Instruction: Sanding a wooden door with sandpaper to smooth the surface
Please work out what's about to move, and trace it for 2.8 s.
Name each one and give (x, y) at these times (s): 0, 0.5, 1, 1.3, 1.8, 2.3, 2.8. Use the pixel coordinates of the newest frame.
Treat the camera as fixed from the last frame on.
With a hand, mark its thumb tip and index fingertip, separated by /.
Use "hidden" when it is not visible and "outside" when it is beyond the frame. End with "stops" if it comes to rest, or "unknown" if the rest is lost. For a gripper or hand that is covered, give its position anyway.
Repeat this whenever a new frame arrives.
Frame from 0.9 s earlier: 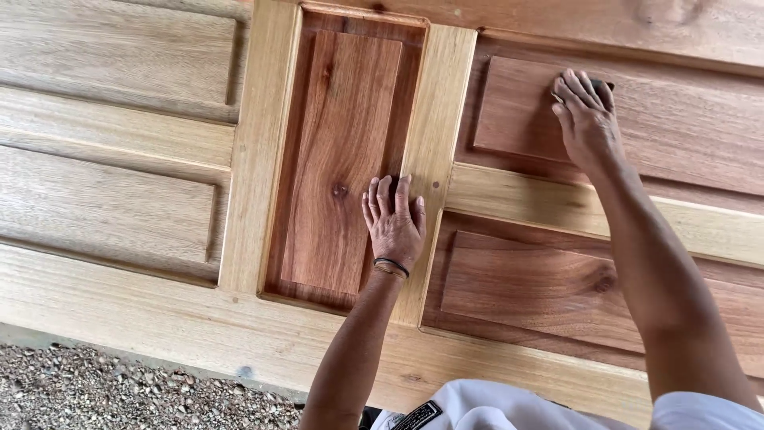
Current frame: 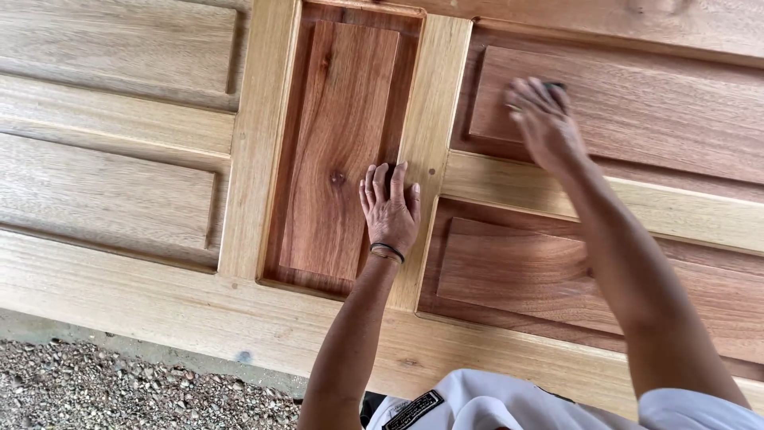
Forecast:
dark folded sandpaper: (538, 94) (554, 119) (580, 138) (499, 124) outside (689, 129) (596, 82)
left hand: (415, 187)/(403, 165) (415, 186)/(402, 162) (415, 185)/(405, 162) (413, 183)/(405, 161) (500, 149)/(488, 110) (543, 147)/(545, 91) (542, 149)/(540, 85)
right hand: (511, 116)/(504, 96) (522, 136)/(516, 117) (546, 157)/(542, 137) (473, 143)/(469, 122) (756, 173)/outside (658, 140)/(656, 125) (582, 98)/(573, 78)

